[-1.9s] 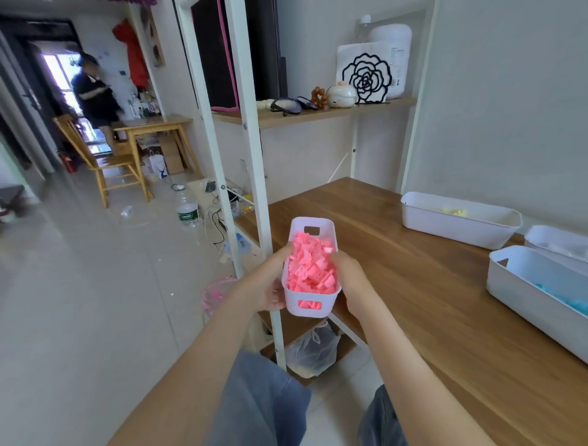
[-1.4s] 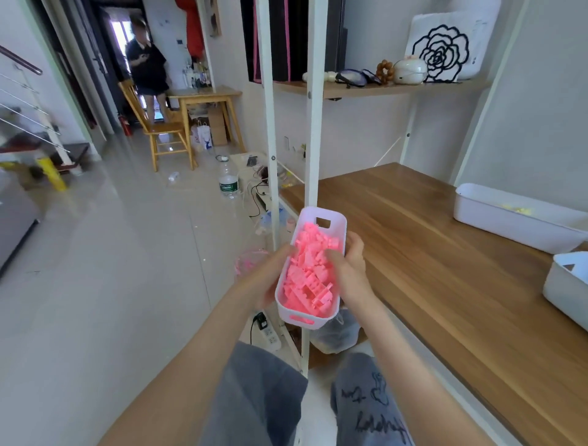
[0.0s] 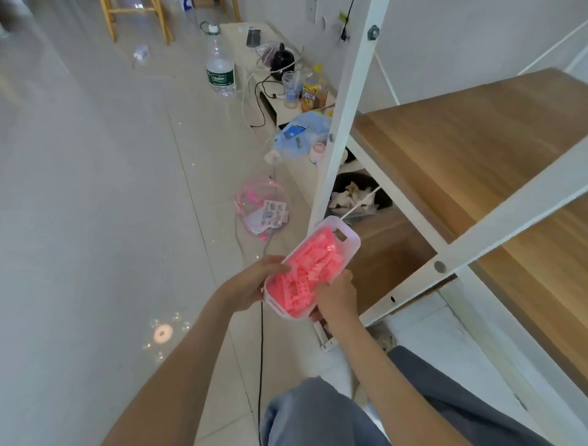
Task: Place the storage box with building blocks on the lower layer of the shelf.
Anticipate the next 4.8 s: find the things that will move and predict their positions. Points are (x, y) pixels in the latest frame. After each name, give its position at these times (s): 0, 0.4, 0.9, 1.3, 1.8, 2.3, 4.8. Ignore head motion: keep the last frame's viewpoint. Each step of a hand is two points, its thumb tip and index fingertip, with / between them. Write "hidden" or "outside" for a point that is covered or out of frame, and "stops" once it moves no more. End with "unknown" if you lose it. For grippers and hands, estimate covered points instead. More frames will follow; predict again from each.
white box of pink blocks: (311, 269) (328, 257) (358, 260) (362, 264) (362, 264) (370, 262) (410, 281)
left hand: (297, 271)/(299, 266) (304, 258)/(299, 266) (330, 285)/(339, 289) (330, 321)/(340, 319) (344, 314)/(345, 310) (367, 288)/(370, 283) (499, 346)/(494, 365)
right hand: (315, 270)/(325, 275) (327, 266)/(357, 252) (323, 275)/(327, 259) (344, 325)/(332, 323) (388, 313)/(379, 315) (380, 306)/(377, 316) (505, 380)/(477, 386)

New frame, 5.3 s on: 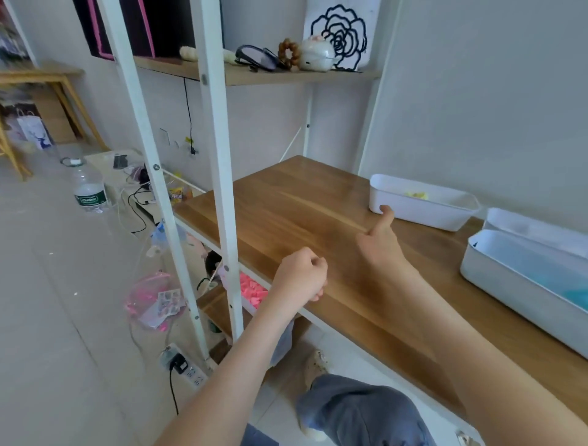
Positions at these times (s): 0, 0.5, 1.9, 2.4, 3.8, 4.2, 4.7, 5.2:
white box of turquoise blocks: (533, 283) (533, 283) (168, 364) (68, 378) (193, 303) (194, 301) (201, 300) (209, 294)
left hand: (322, 254)/(325, 261) (413, 264)/(412, 271) (178, 323)/(190, 313) (79, 359)/(106, 342) (202, 335)/(204, 333) (205, 331)/(200, 338) (216, 328)/(216, 331) (223, 318)/(215, 302)
right hand: (362, 235)/(379, 206) (475, 255)/(489, 223) (157, 351)/(183, 364) (68, 410)/(97, 412) (211, 351)/(209, 330) (207, 355)/(204, 328) (206, 355)/(207, 339) (243, 313)/(252, 307)

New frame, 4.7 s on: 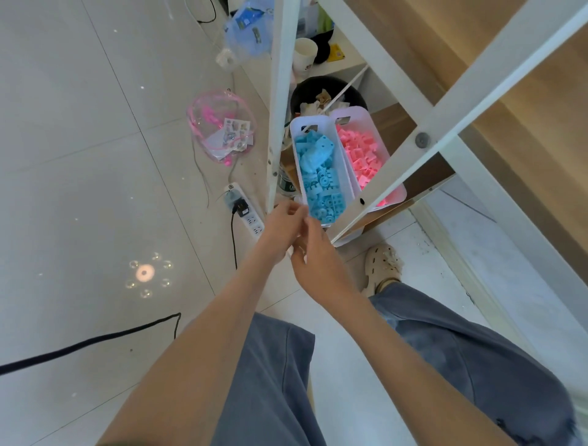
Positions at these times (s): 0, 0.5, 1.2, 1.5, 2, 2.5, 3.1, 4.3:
white box of turquoise blocks: (322, 177) (327, 169) (348, 162) (360, 159) (363, 163) stops
left hand: (308, 206)/(307, 210) (319, 196)/(312, 168) (335, 217)/(336, 182) (343, 215)/(345, 189) (322, 213)/(331, 205) (338, 240)/(346, 228) outside outside
right hand: (295, 243)/(298, 221) (355, 204)/(368, 199) (381, 210)/(382, 205) (394, 205)/(390, 207) (377, 222)/(386, 220) (373, 245)/(365, 244) outside outside

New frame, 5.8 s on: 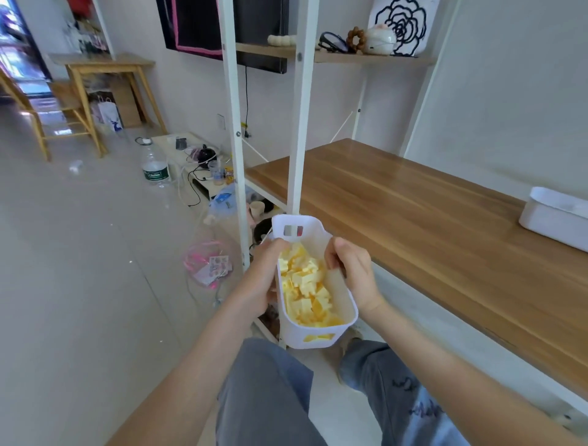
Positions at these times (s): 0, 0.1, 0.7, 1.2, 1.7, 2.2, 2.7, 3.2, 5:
white box of yellow blocks: (310, 283) (296, 284) (244, 287) (255, 267) (263, 259) (268, 255) (269, 253) (269, 251) (299, 251)
right hand: (334, 239)/(336, 269) (323, 234)/(317, 270) (256, 266)/(254, 281) (245, 276)/(252, 270) (251, 273)/(253, 281) (262, 271)/(260, 270) (259, 278)/(261, 264) (268, 278)/(268, 269) (246, 273)/(246, 260)

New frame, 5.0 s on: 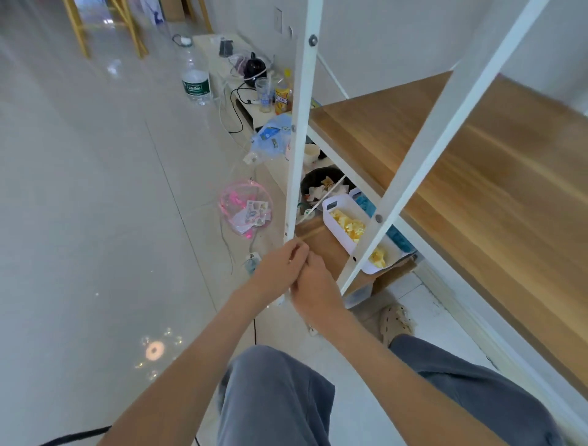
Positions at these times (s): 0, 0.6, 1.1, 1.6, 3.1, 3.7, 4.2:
left hand: (305, 244)/(309, 250) (436, 268)/(435, 289) outside outside outside/(587, 354) outside outside
right hand: (291, 272)/(293, 251) (467, 274)/(461, 283) outside outside outside outside outside

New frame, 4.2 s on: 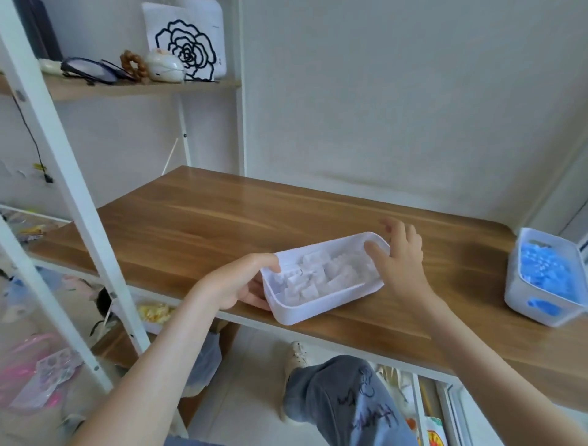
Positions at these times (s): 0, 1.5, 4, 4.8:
white box of white blocks: (325, 278) (223, 362) (169, 347) (136, 340)
left hand: (282, 272)/(290, 271) (173, 300)/(185, 315) (140, 360)/(152, 359) (126, 354)/(131, 359)
right hand: (369, 244)/(376, 224) (294, 317)/(280, 301) (208, 348)/(205, 344) (179, 334)/(178, 337)

